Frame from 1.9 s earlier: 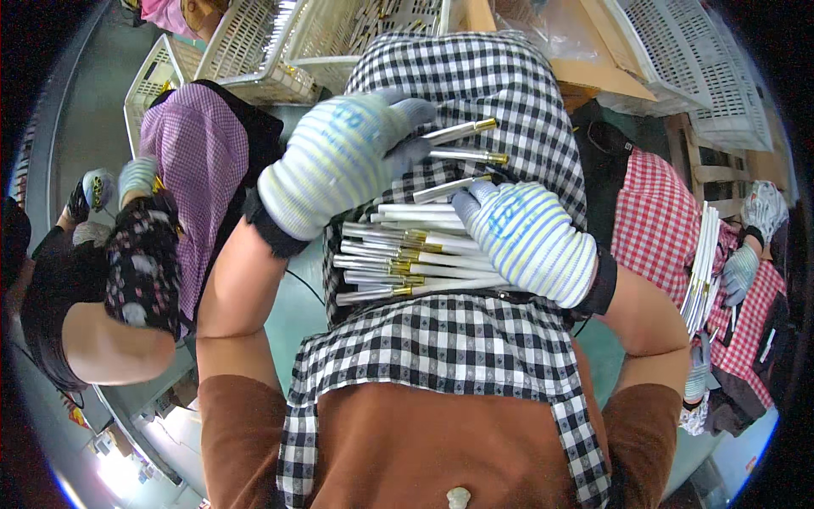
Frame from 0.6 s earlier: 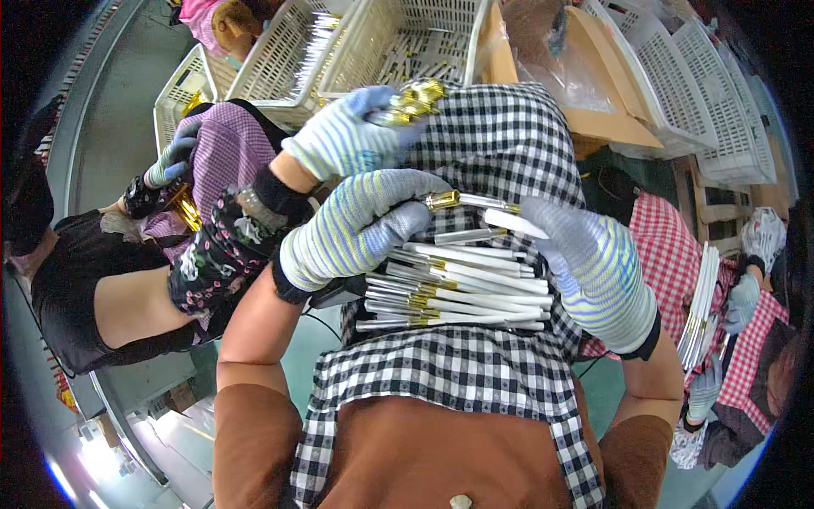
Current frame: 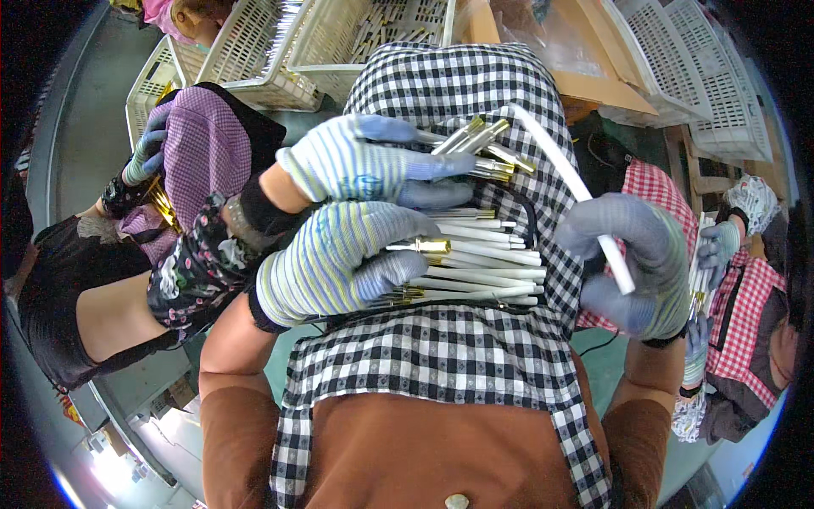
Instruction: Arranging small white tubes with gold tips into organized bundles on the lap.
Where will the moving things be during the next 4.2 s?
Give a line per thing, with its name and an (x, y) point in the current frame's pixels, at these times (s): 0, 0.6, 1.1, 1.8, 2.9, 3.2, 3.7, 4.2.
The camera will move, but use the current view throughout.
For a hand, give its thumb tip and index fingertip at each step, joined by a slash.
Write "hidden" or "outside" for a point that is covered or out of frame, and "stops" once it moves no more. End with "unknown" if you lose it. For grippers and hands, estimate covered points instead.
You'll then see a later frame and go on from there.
bundle of white tubes with gold-banded caps: (471, 265) (471, 265) (471, 265) (445, 246) (450, 262) stops
white tube: (575, 188) (522, 232) (492, 273) hidden hidden hidden hidden hidden
silver cap with gold tip: (420, 246) (422, 218) (426, 269) hidden hidden hidden hidden hidden
white tube: hidden hidden hidden hidden (575, 288) (598, 222) (504, 215) (495, 236)
silver cap with gold tip: (464, 213) (464, 213) (464, 213) (464, 213) (474, 194) (476, 185) (459, 212) (460, 234)
left hand: (424, 272)/(427, 234) (418, 240)/(424, 206) (423, 289)/(423, 262) (385, 277)/(392, 243) (446, 205)/(448, 171) (445, 197)/(458, 178) (420, 217)/(441, 191) (417, 245)/(438, 222)
right hand: (572, 280)/(578, 230) (580, 260)/(561, 228) (540, 283)/(527, 271) (539, 257)/(535, 238) (577, 244)/(560, 219) (593, 230)/(584, 180) (555, 236)/(515, 192) (524, 268)/(499, 228)

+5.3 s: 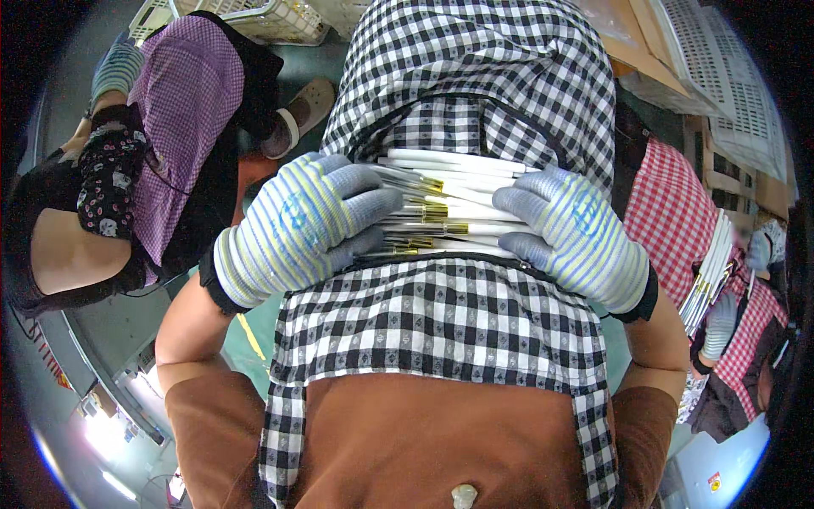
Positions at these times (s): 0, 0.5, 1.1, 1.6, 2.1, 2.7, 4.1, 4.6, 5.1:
bundle of white tubes with gold-banded caps: (445, 207) (443, 204) (461, 206) (416, 203) (413, 183) (398, 187) (386, 181) (393, 186) (420, 180)
handful of silver caps with gold tips: hidden hidden hidden hidden hidden hidden outside (509, 88) (502, 93)
left hand: (372, 235)/(393, 197) (391, 212)/(406, 172) (390, 194)/(411, 163) (345, 100)/(360, 71) outside (418, 1)/outside outside (502, 116)/(557, 74) (447, 92)/(536, 53)
right hand: (510, 241)/(504, 199) (499, 211)/(500, 183) (581, 185)/(557, 154) (449, 224)/(427, 147) (466, 195)/(431, 168) (429, 187)/(405, 187) (448, 187)/(417, 151) (459, 203)/(434, 160) (492, 200)/(469, 169)

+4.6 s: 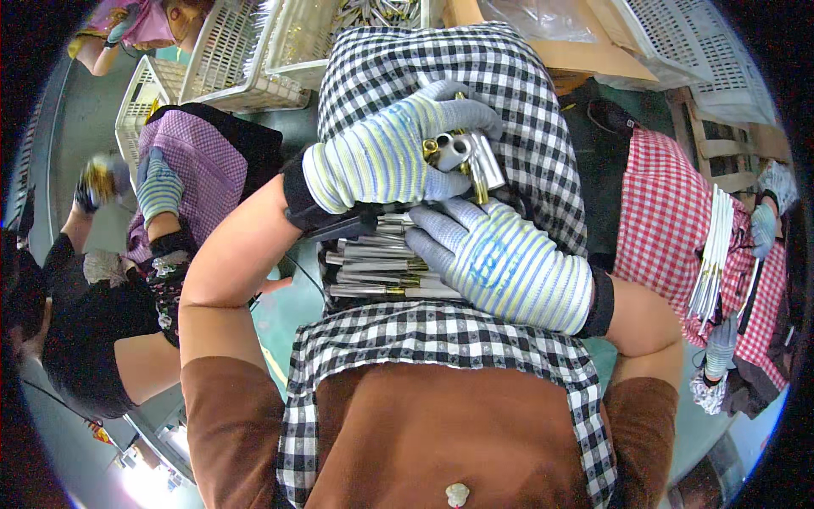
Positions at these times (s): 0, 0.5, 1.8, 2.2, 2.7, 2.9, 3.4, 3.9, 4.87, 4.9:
bundle of white tubes with gold-banded caps: (394, 265) (413, 255) (431, 244) (431, 244) (431, 244) (431, 244) (431, 244) (436, 239) (427, 239) (426, 239)
handful of silver caps with gold tips: (464, 155) (457, 166) (447, 121) stops
white tube: hidden hidden (455, 202) (471, 210) (529, 193) (508, 229) (468, 275) (458, 273) hidden hidden
silver cap with gold tip: hidden hidden (407, 142) (341, 138) (378, 229) (393, 230) (402, 270) hidden hidden hidden
left hand: (461, 188)/(498, 133) (414, 181)/(472, 129) (399, 151)/(412, 119) (321, 149)/(320, 130) (374, 277)/(409, 266) (396, 253)/(403, 217) (401, 283)/(400, 252) (390, 289)/(384, 256) (366, 216)/(372, 190) (366, 211)/(371, 182)
right hand: (447, 266)/(420, 237) (471, 258)/(448, 236) (502, 228)/(497, 195) (525, 219)/(519, 197) (580, 218)/(572, 188) (572, 244)/(566, 213) (516, 294)/(506, 264) (500, 288)/(505, 253) (476, 199)/(471, 174) (480, 198)/(474, 173)

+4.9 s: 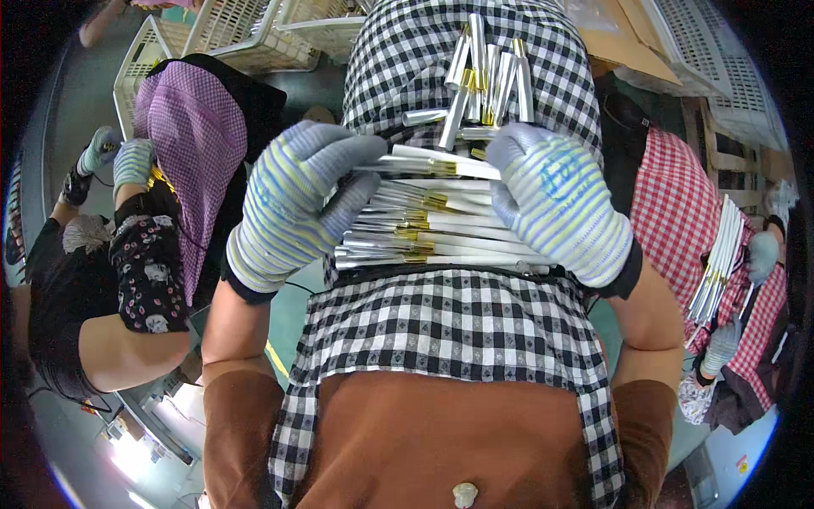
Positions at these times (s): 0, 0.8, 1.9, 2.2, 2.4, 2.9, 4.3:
bundle of white tubes with gold-banded caps: (439, 223) (459, 229) (463, 235) stops
white tube: hidden (585, 132) (594, 213) (642, 228) (604, 255) (589, 219) hidden
silver cap with gold tip: hidden (511, 175) (411, 137) (422, 165) (447, 186) hidden hidden
silver cap with gold tip: (425, 117) (425, 117) (425, 117) (425, 117) (425, 117) (425, 117) (461, 121)
left hand: (375, 187)/(383, 154) (395, 263)/(401, 201) (462, 165)/(482, 122) (447, 190)/(448, 145) (471, 215)/(467, 153) (425, 200)/(496, 172) (423, 146)/(445, 117)
right hand: (499, 182)/(496, 154) (600, 162)/(604, 142) (526, 195)/(535, 151) (557, 214)/(566, 190) (540, 292)/(530, 224) (620, 253)/(570, 191) (525, 189)/(516, 172)

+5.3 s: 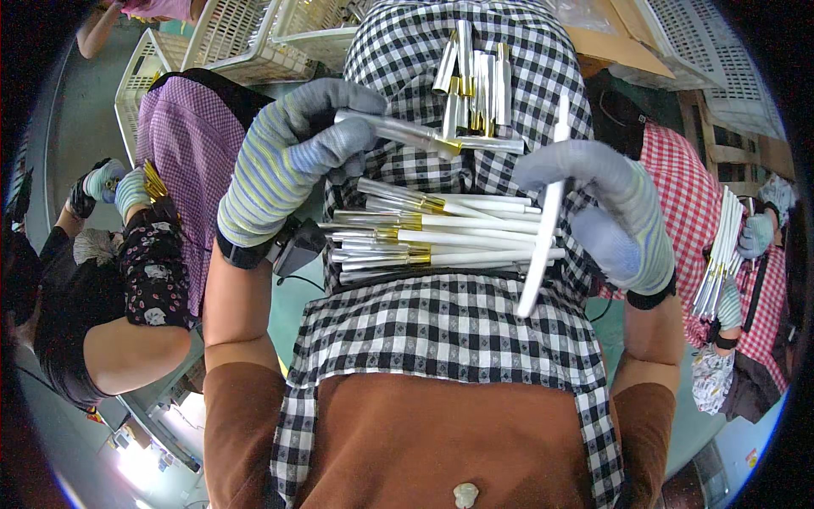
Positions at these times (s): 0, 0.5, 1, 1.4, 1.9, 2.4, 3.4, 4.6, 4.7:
bundle of white tubes with gold-banded caps: (439, 233) (439, 233) (439, 233) (439, 233) (470, 230) (467, 230) (454, 268) stops
white tube: (552, 210) (513, 167) (522, 177) (501, 223) hidden hidden hidden hidden hidden
silver cap with gold tip: (401, 131) (426, 146) (440, 159) (472, 220) hidden hidden hidden hidden hidden
white tube: hidden hidden hidden hidden hidden (462, 193) (541, 116) (514, 233) (502, 246)
silver cap with gold tip: (452, 112) (452, 112) (452, 112) (452, 112) (452, 112) (452, 112) (457, 105) (454, 225) (445, 239)
white tube: hidden hidden hidden hidden hidden hidden (611, 109) (578, 237) (566, 229)
left hand: (362, 130)/(375, 116) (387, 146)/(391, 134) (394, 156)/(400, 141) (452, 241)/(453, 211) (427, 257)/(426, 224) (415, 253)/(407, 233) (459, 127)/(432, 107) (421, 239)/(438, 205) (418, 253)/(437, 217)
right hand: (566, 199)/(538, 164) (554, 197)/(519, 147) (564, 203)/(532, 152) (526, 245)/(505, 206) (504, 196)/(506, 181) (500, 205)/(493, 187) (582, 158)/(579, 138) (559, 254)/(558, 234) (543, 262)/(544, 246)

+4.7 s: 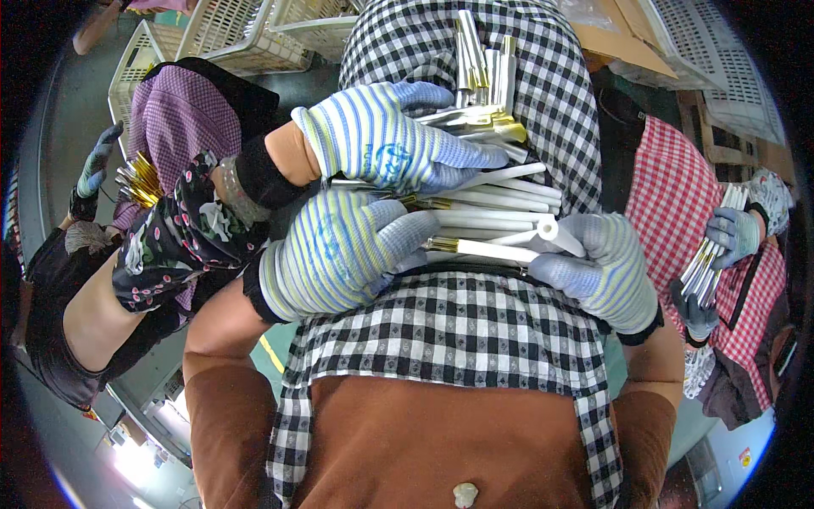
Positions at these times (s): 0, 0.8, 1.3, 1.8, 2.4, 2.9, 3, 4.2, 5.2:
bundle of white tubes with gold-banded caps: (471, 216) (471, 216) (471, 216) (471, 216) (471, 216) (471, 216) (471, 216) (437, 254) (446, 278)
white tube: (560, 237) (651, 236) (602, 178) (536, 222) (541, 219) (551, 232) (555, 231) (481, 215) hidden
silver cap with gold tip: hidden hidden hidden hidden hidden (486, 218) (480, 211) (435, 206) hidden
left hand: (413, 256)/(433, 223) (432, 160)/(438, 135) (464, 188)/(470, 162) (436, 230)/(451, 212) (461, 234)/(457, 205) (447, 213)/(466, 194) (442, 204)/(460, 184) (402, 254)/(402, 191) (399, 316)/(424, 277)
right hand: (535, 269)/(537, 250) (585, 217)/(590, 193) (591, 222)/(588, 146) (558, 243)/(552, 210) (566, 239)/(556, 211) (573, 251)/(567, 222) (577, 251)/(569, 220) (483, 250)/(486, 199) (488, 233)/(477, 205)

